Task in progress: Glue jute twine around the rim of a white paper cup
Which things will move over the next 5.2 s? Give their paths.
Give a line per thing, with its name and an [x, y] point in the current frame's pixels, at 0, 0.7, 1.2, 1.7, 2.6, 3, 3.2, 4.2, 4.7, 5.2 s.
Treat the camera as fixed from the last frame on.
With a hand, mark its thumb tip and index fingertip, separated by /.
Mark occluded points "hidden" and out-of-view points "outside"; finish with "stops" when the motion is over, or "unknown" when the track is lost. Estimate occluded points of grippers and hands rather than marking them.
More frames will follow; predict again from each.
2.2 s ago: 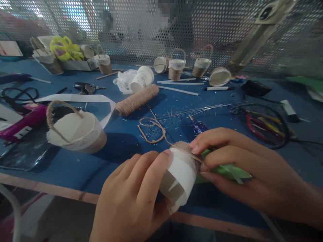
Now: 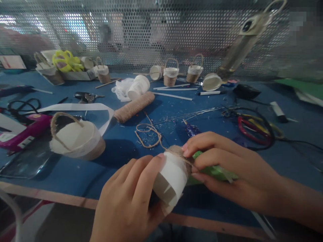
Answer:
white paper cup partly wrapped in twine: [171, 178] [171, 178] [171, 174] [165, 171] [165, 174] [161, 171] [161, 170] [166, 172] stops
strand of jute twine: [173, 153] [174, 149] [168, 150] [161, 150] [166, 153] [153, 148] stops
dark blue hot glue gun: [193, 132] [193, 132] [193, 132] [193, 132] [193, 132] [193, 132] [193, 132] [272, 153] [260, 175] [260, 178]
left hand: [174, 186]/[163, 160] [171, 185]/[162, 159] [174, 185]/[161, 158] [165, 180]/[165, 161] [161, 183]/[170, 169] [164, 181]/[162, 160] [159, 175]/[159, 156] [167, 180]/[161, 155] [163, 179]/[159, 154] [162, 178]/[163, 157]
right hand: [194, 170]/[196, 175] [195, 166]/[196, 173] [200, 174]/[190, 180] [193, 171]/[178, 170] [193, 171]/[188, 174] [217, 146]/[197, 132] [230, 156]/[210, 137] [230, 147]/[246, 154] [227, 171]/[249, 176] [219, 169]/[244, 176]

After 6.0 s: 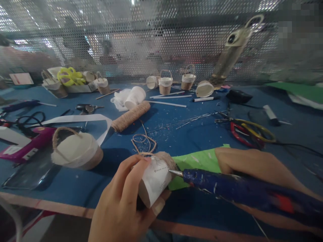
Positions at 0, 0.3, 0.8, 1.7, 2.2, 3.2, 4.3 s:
white paper cup partly wrapped in twine: [156, 177] [156, 178] [157, 178] [160, 183] [159, 185] [160, 182] [161, 182]
strand of jute twine: [146, 153] [147, 153] [147, 154] [166, 146] [153, 163] [165, 145] [165, 150]
dark blue hot glue gun: [245, 190] [246, 192] [214, 156] [196, 143] stops
left hand: [158, 186]/[149, 161] [158, 185]/[148, 161] [157, 186]/[151, 163] [163, 191]/[155, 167] stops

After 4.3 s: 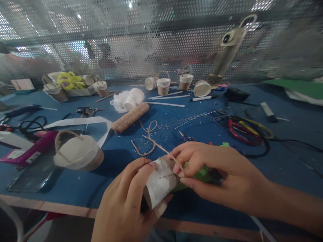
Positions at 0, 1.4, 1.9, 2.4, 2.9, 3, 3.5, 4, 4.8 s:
strand of jute twine: [164, 149] [159, 159] [159, 158] [158, 159] [155, 161] [155, 161] [158, 159] [156, 160] [159, 159]
right hand: [180, 177]/[191, 187] [183, 180]/[185, 192] [185, 182]/[188, 196] [186, 182]/[187, 196] [187, 183]/[186, 199] [187, 181]/[184, 197] [184, 182]/[188, 199] [186, 184]/[183, 198] [183, 193]/[185, 201]

